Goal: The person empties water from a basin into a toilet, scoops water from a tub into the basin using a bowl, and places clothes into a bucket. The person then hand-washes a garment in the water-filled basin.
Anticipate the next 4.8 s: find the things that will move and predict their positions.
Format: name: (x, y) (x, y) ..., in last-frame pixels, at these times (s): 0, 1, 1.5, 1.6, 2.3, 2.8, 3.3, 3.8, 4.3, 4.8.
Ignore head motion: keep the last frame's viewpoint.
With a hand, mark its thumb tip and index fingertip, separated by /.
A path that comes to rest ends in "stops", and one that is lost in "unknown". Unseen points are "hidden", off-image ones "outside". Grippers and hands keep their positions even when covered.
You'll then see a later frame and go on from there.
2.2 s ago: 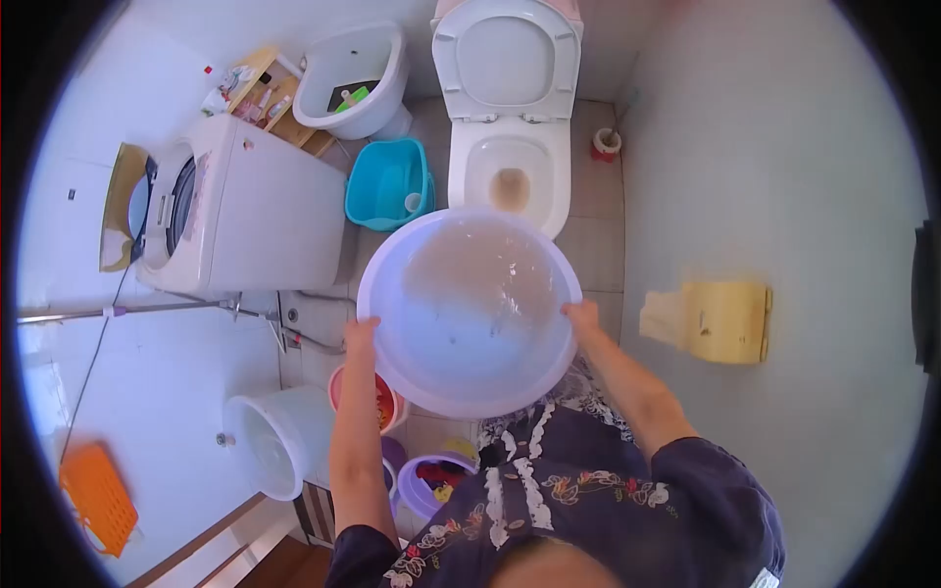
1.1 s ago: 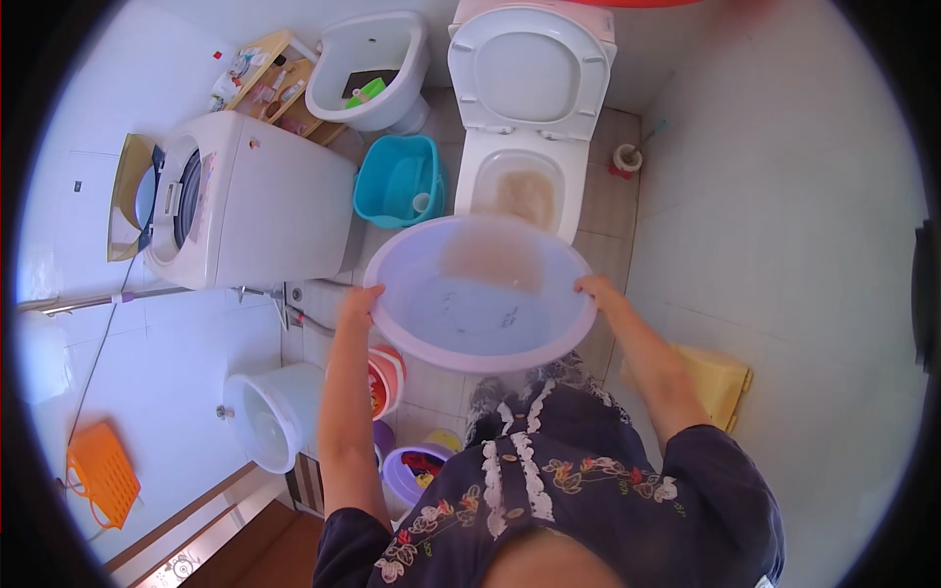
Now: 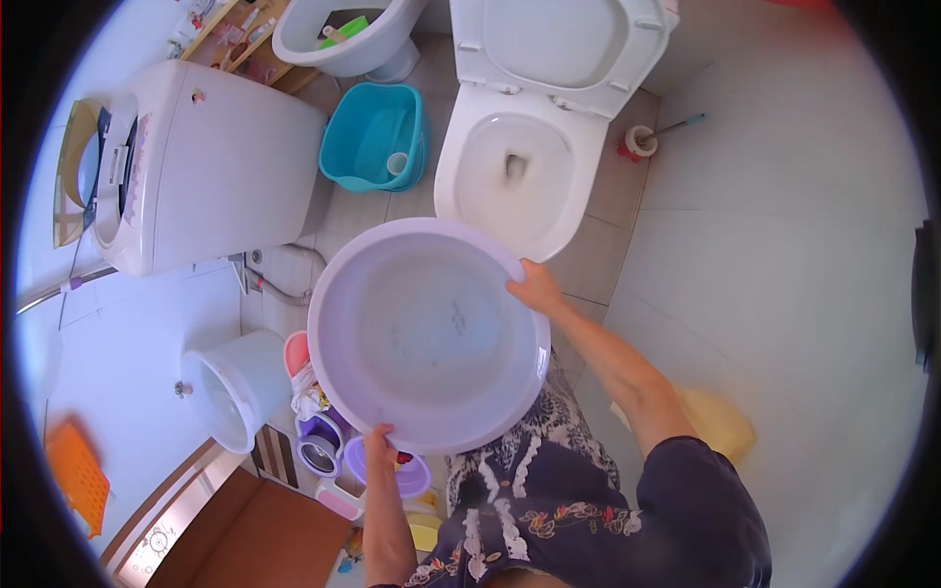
large lavender plastic basin: (429, 335) (449, 312) (448, 314) (447, 310) (445, 300) (441, 294) (438, 266) (439, 252) (440, 239) (440, 242)
left hand: (389, 428)/(381, 413) (418, 398)/(405, 384) (416, 392)/(404, 382) (413, 391)/(402, 381) (410, 383)/(399, 373) (398, 383)/(386, 371) (387, 348)/(373, 336) (415, 305)/(380, 295) (402, 317)/(369, 305) (396, 324)/(370, 312)
right hand: (508, 282)/(513, 271) (464, 212)/(445, 202) (436, 183)/(428, 161) (454, 162)/(457, 137) (516, 139)/(515, 125) (552, 141)/(559, 128) (524, 184)/(517, 192) (505, 171)/(503, 182) (485, 230)/(474, 217) (400, 317)/(384, 296)

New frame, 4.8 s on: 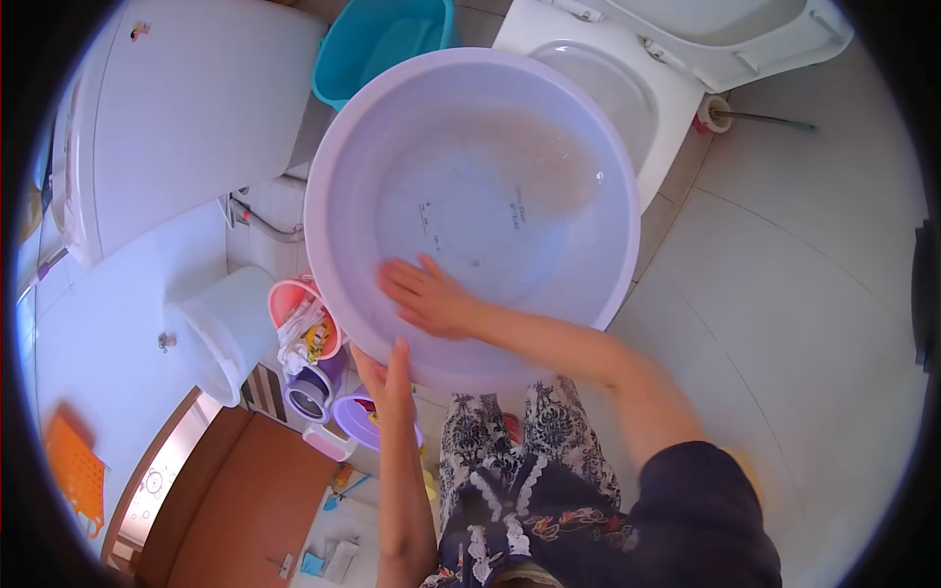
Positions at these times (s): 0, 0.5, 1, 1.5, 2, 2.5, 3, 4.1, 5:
large lavender plastic basin: (472, 220) (463, 222) (472, 232) (508, 306) (522, 333) (611, 203) (564, 254) (514, 333) (542, 314)
left hand: (402, 343)/(365, 317) (378, 327)/(366, 310) (389, 330)/(375, 314) (398, 318)/(362, 290) (356, 394)/(353, 370) (455, 507)/(457, 503) (461, 505)/(463, 500) (478, 515)/(478, 508) (490, 513)/(489, 506)
right hand: (406, 312)/(385, 284) (395, 159)/(412, 125) (554, 359)/(541, 333) (581, 411)/(579, 405) (669, 385)/(662, 385) (783, 242)/(752, 219) (679, 288)/(683, 244) (442, 347)/(497, 288) (470, 326)/(518, 276)

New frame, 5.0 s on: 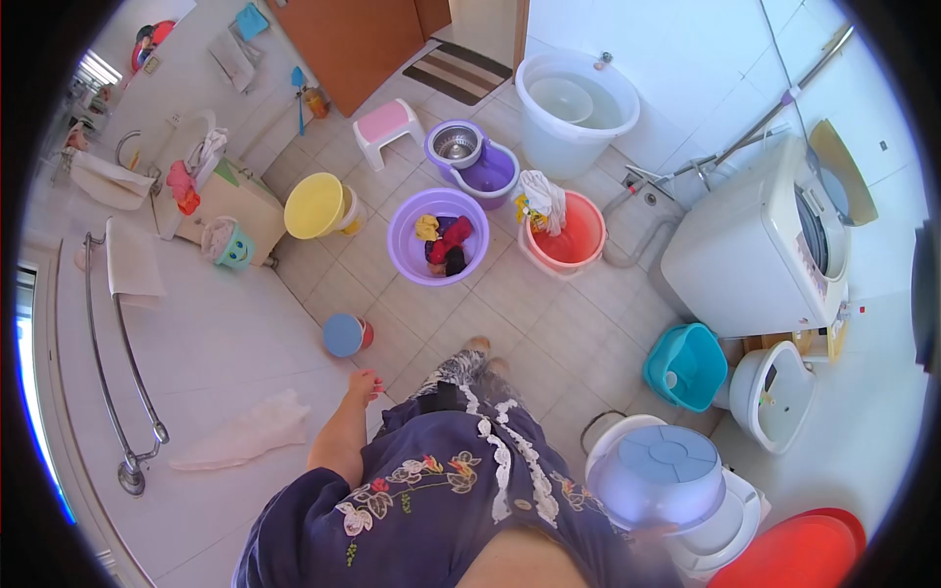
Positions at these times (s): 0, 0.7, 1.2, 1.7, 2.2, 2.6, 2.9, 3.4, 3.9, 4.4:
large lavender plastic basin: (656, 478) (655, 446) (529, 317) (440, 194) (437, 191) (425, 177) (425, 183) (454, 155) (469, 170) (473, 164)
left hand: (375, 375)/(375, 370) (349, 360)/(350, 357) (307, 298)/(311, 299) (350, 196)/(365, 218) (391, 226)/(398, 236) (386, 216)/(387, 221) (391, 204)/(390, 208) (428, 170)/(424, 173) (446, 188)/(437, 194) (444, 172)/(433, 179)
right hand: (669, 462)/(657, 466) (661, 424)/(654, 434) (532, 316)/(545, 323) (431, 230)/(433, 224) (445, 211)/(444, 209) (450, 204)/(446, 193) (562, 134)/(571, 135) (585, 114)/(593, 125) (573, 105)/(574, 119) (598, 105)/(605, 97)

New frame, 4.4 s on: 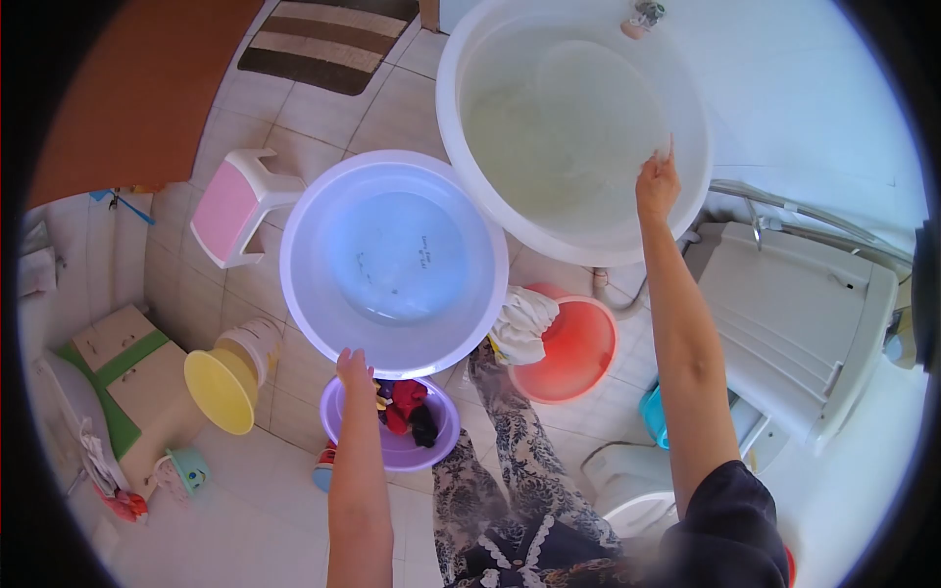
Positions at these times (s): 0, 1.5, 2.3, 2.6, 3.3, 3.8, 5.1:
large lavender plastic basin: (394, 263) (380, 272) (380, 272) (380, 272) (380, 272) (380, 272) (371, 325)
translucent plastic bowl: (600, 125) (463, 183) (434, 208) (393, 218) (426, 264) (381, 266) (617, 131)
left hand: (360, 351)/(347, 349) (415, 273)/(410, 255) (313, 309)/(354, 296) (347, 351)/(323, 321) (301, 440)/(238, 419) (364, 378)/(323, 344) (324, 404)/(315, 391)
right hand: (651, 162)/(665, 138) (533, 272)/(549, 226) (477, 299)/(493, 257) (443, 290)/(423, 268) (381, 263)/(367, 263) (386, 294)/(381, 290) (473, 317)/(496, 292)

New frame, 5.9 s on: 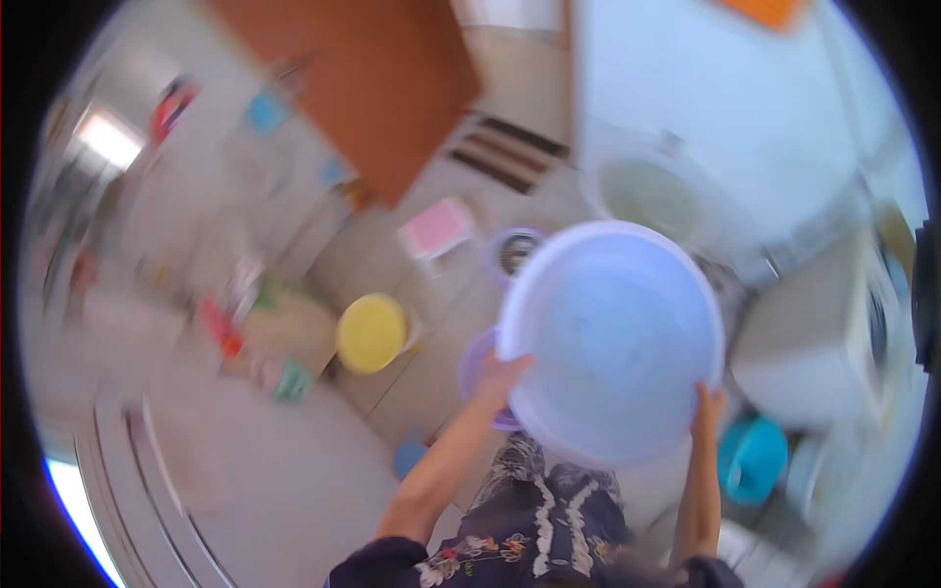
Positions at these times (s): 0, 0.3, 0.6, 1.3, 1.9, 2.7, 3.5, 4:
large lavender plastic basin: (612, 344) (658, 419) (685, 478) (660, 562) (670, 542) (663, 529) stops
left hand: (530, 357)/(525, 352) (598, 410)/(598, 389) (669, 451)/(676, 433) (682, 528)/(688, 520) (695, 529)/(701, 520) (669, 496)/(672, 488) (672, 506)/(675, 499) (671, 506)/(674, 497)
right hand: (700, 384)/(706, 379) (708, 485)/(707, 487) (692, 549)/(687, 553) outside outside (665, 544)/(673, 551) (686, 511)/(697, 513) (691, 519)/(701, 522)

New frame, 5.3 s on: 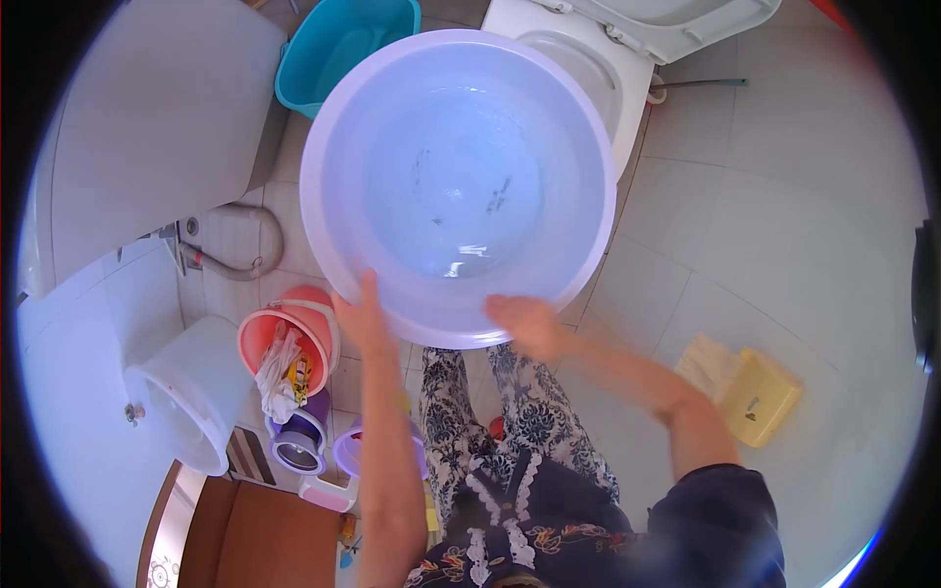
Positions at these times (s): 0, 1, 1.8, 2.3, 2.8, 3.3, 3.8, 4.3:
large lavender plastic basin: (459, 188) (448, 193) (439, 200) (436, 197) (434, 199) (431, 206) (453, 219) (462, 274)
left hand: (368, 271)/(351, 264) (391, 323)/(357, 303) (385, 327)/(361, 313) (385, 314)/(364, 302) (383, 314)/(359, 302) (379, 307)/(364, 301) (382, 322)/(365, 308) (358, 365)/(343, 342)
right hand: (511, 327)/(492, 310) (590, 192)/(617, 178) (496, 198)/(506, 169) (435, 256)/(414, 237) (401, 279)/(382, 257) (346, 184)/(358, 151) (577, 259)/(580, 235) (618, 257)/(639, 232)

